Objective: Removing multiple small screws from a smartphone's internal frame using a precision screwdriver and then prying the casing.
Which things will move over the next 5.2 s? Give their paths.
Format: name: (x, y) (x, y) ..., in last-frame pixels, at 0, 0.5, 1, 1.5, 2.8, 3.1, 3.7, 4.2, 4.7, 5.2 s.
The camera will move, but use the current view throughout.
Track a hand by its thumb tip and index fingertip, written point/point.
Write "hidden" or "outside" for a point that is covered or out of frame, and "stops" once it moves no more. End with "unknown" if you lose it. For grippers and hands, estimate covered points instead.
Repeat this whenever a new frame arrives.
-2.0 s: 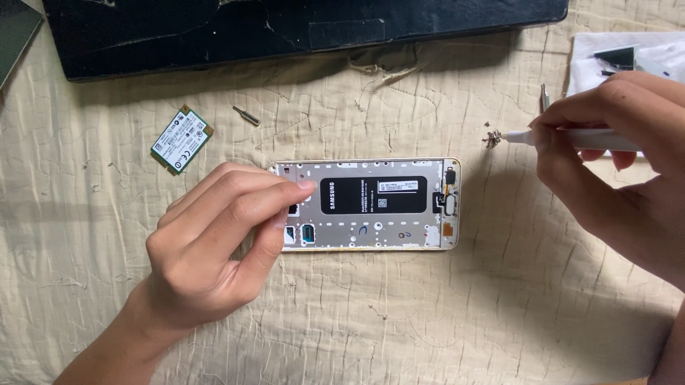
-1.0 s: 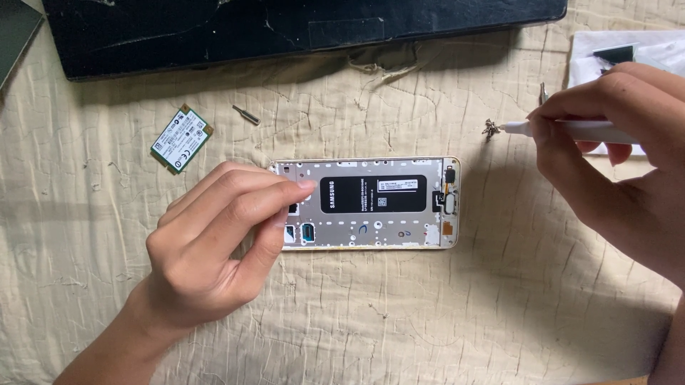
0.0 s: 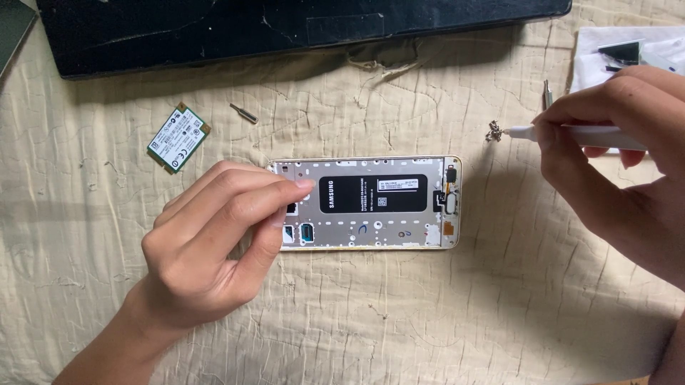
white precision screwdriver: (592, 136) (593, 137) (589, 143) (599, 128) (592, 144) (588, 149) (589, 148) (596, 144) (603, 136) (595, 142)
right hand: (545, 130)/(543, 136) (550, 134)/(545, 137) (550, 139)/(541, 140) (555, 119)/(555, 125) (547, 140)/(543, 140) (544, 141)/(539, 148) (546, 141)/(539, 147) (550, 138)/(548, 141) (562, 134)/(557, 134) (549, 138)/(547, 141)

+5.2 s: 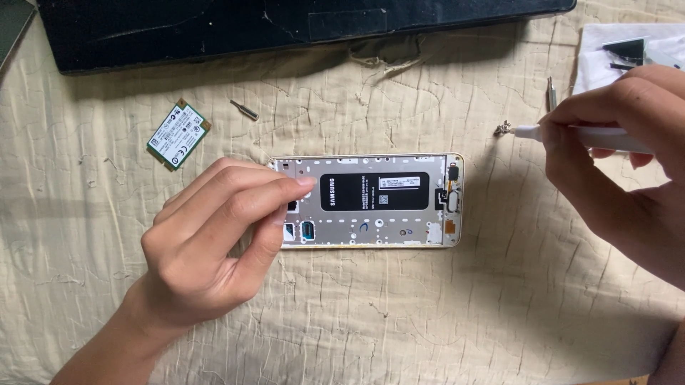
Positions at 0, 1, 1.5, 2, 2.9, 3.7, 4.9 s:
white precision screwdriver: (599, 137) (602, 139) (609, 138) (600, 137) (598, 144) (605, 130) (622, 144)
right hand: (553, 133)/(550, 136) (558, 130)/(555, 139) (568, 132)/(561, 132) (552, 131)/(550, 138) (553, 135)/(546, 138) (557, 125)/(559, 131) (603, 133)/(580, 131)

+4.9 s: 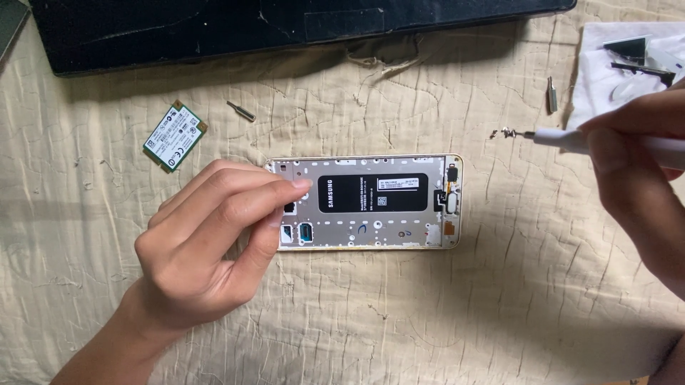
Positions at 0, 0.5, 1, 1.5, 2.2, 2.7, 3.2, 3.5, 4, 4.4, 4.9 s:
white precision screwdriver: (626, 147) (599, 212) (625, 152) (613, 164) (608, 159) (617, 150) (590, 156) (602, 134) (600, 141) (601, 142) (581, 159)
bunch of tiny screws: (507, 133) (469, 208) (522, 136) (500, 147) (500, 147) (500, 147) (500, 147) (504, 141) (502, 142) (504, 152) (499, 171)
left hand: (275, 196)/(298, 185) (282, 220)/(303, 204) (317, 252)/(310, 189) (340, 269)/(321, 169) (345, 269)/(325, 166) (347, 263)/(323, 166) (350, 252)/(319, 173) (348, 252)/(319, 172) (342, 257)/(324, 176) (348, 256)/(325, 166) (347, 254)/(325, 166)
right hand: (607, 135)/(583, 133) (567, 204)/(543, 204) (591, 146)/(562, 150) (574, 152)/(563, 159) (559, 157)/(546, 157) (571, 143)/(556, 161) (555, 146)/(556, 134) (566, 137)/(562, 116) (568, 146)/(564, 128) (573, 149)/(556, 140) (567, 162)/(539, 157)

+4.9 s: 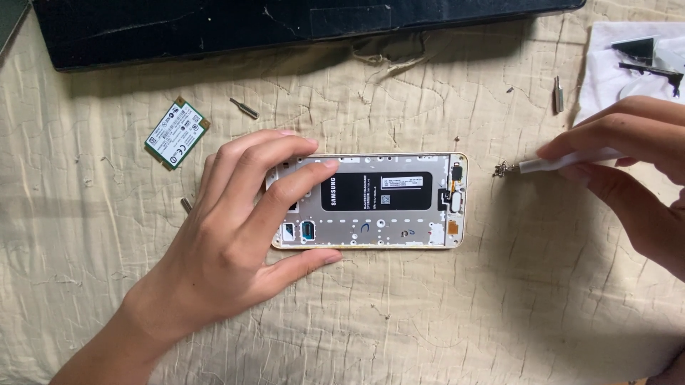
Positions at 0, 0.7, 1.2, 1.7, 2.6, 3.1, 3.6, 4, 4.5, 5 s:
white precision screwdriver: (583, 157) (610, 132) (602, 66) (570, 90) (543, 116) (569, 128) (552, 129) (551, 127) (564, 126) (555, 120)
opened Samsung smartphone: (367, 201) (367, 200) (366, 200) (367, 199) (338, 198) (340, 198) (344, 197) stops
bunch of tiny screws: (501, 169) (519, 140) (510, 73) (501, 77) (468, 141) (497, 162) (480, 161) (475, 151) (486, 149) (480, 144)
left hand: (348, 253)/(326, 164) (348, 253)/(326, 165) (346, 252)/(326, 164) (346, 249)/(327, 164) (327, 256)/(294, 150) (327, 253)/(297, 149) (333, 251)/(303, 154) stops
right hand: (569, 161)/(540, 155) (578, 142)/(577, 119) (577, 65)/(580, 57) (544, 89)/(552, 72) (512, 122)/(503, 115) (538, 133)/(524, 130) (519, 142)/(508, 131) (517, 135)/(504, 122) (534, 140)/(519, 123) (527, 124)/(512, 115)

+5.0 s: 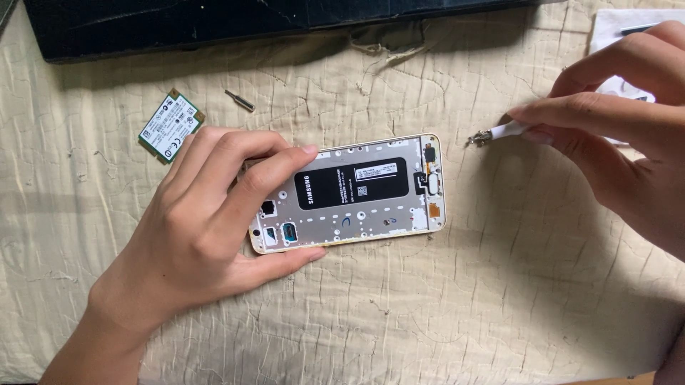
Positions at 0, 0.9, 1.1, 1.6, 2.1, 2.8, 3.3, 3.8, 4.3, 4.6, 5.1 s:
white precision screwdriver: (557, 112) (550, 142) (537, 148) (488, 190) (461, 211) (462, 213) (464, 212) (465, 211) (466, 210) (467, 210) (537, 174)
opened Samsung smartphone: (342, 195) (355, 206) stops
bunch of tiny screws: (479, 138) (468, 165) (463, 173) (420, 211) (401, 233) (400, 235) (403, 233) (404, 230) (404, 230) (405, 229) (449, 195)
left hand: (333, 245)/(302, 149) (343, 258)/(319, 167) stops
right hand: (527, 117)/(512, 108) (518, 151)/(499, 131) (515, 161)/(493, 136) (471, 201)/(451, 178) (479, 199)/(428, 202) (479, 202)/(426, 203) (483, 198)/(433, 203) (493, 197)/(434, 201) (482, 200)/(433, 201) (474, 204)/(439, 200) (531, 177)/(511, 160)

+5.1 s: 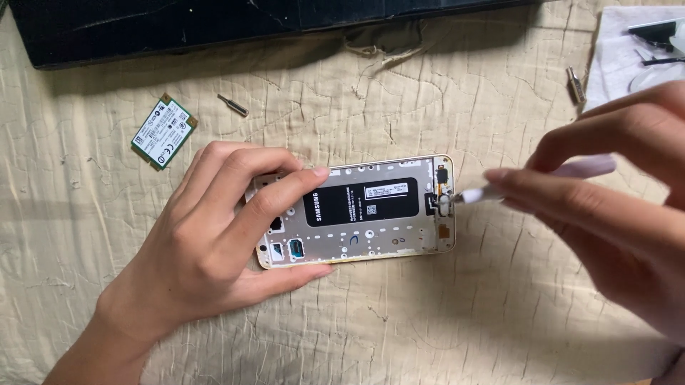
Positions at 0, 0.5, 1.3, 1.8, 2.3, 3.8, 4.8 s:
white precision screwdriver: (541, 180) (587, 144) (646, 99) (646, 106) (633, 110) (632, 124) (668, 94)
opened Samsung smartphone: (351, 212) (319, 201) (252, 170) (263, 131) stops
bunch of tiny screws: (449, 200) (496, 161) (559, 109) (555, 107) (541, 112) (508, 100) (508, 100)
left hand: (342, 264)/(314, 172) (294, 222)/(269, 181) (236, 179)/(186, 164) (234, 144)/(217, 107) (235, 144)/(218, 107) (240, 147)/(223, 108) (236, 150)/(221, 103)

